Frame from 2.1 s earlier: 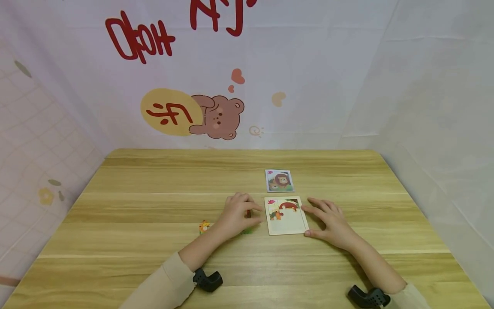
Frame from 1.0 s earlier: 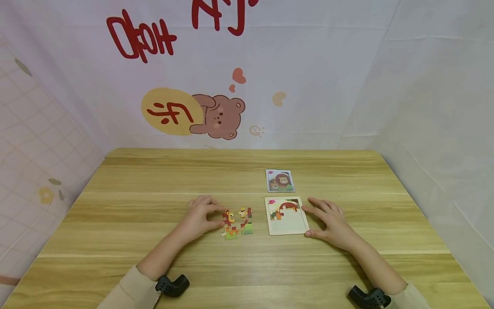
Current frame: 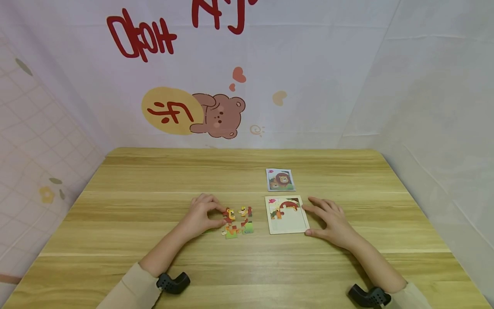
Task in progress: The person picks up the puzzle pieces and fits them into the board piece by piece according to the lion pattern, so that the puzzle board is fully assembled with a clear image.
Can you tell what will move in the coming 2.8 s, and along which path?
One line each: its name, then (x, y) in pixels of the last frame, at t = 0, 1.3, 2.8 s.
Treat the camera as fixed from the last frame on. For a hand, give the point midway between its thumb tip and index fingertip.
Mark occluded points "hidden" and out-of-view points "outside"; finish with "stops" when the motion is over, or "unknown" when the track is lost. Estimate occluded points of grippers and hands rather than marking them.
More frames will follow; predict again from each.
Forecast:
puzzle piece with red mane and half lion face: (229, 215) (262, 218) hidden
left hand: (226, 220) (261, 222) unknown

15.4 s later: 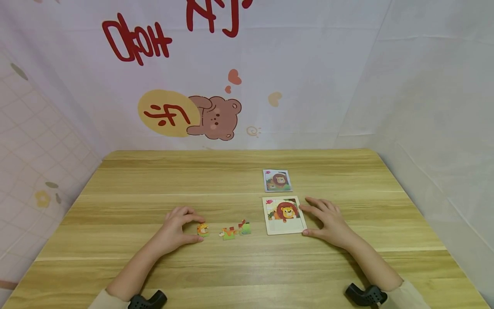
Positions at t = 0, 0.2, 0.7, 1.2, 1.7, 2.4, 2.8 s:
puzzle piece with orange cub face: (202, 228) (202, 228) (213, 226) (238, 226) (259, 225) (274, 223) (275, 223)
left hand: (202, 234) (203, 233) (214, 229) (239, 230) (261, 229) (277, 228) (278, 227)

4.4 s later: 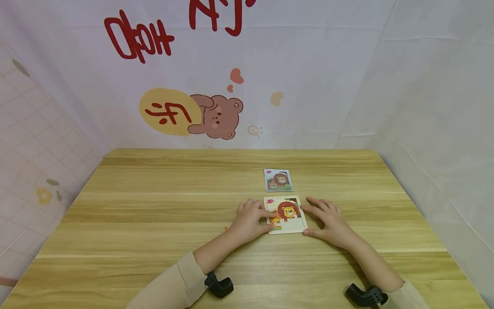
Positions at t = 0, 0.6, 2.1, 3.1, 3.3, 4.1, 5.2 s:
puzzle piece with orange body and grass: hidden hidden (229, 232) (237, 228) (245, 228) (276, 226) hidden
left hand: (277, 224) (276, 224) (229, 238) (237, 233) (246, 231) (277, 231) unknown

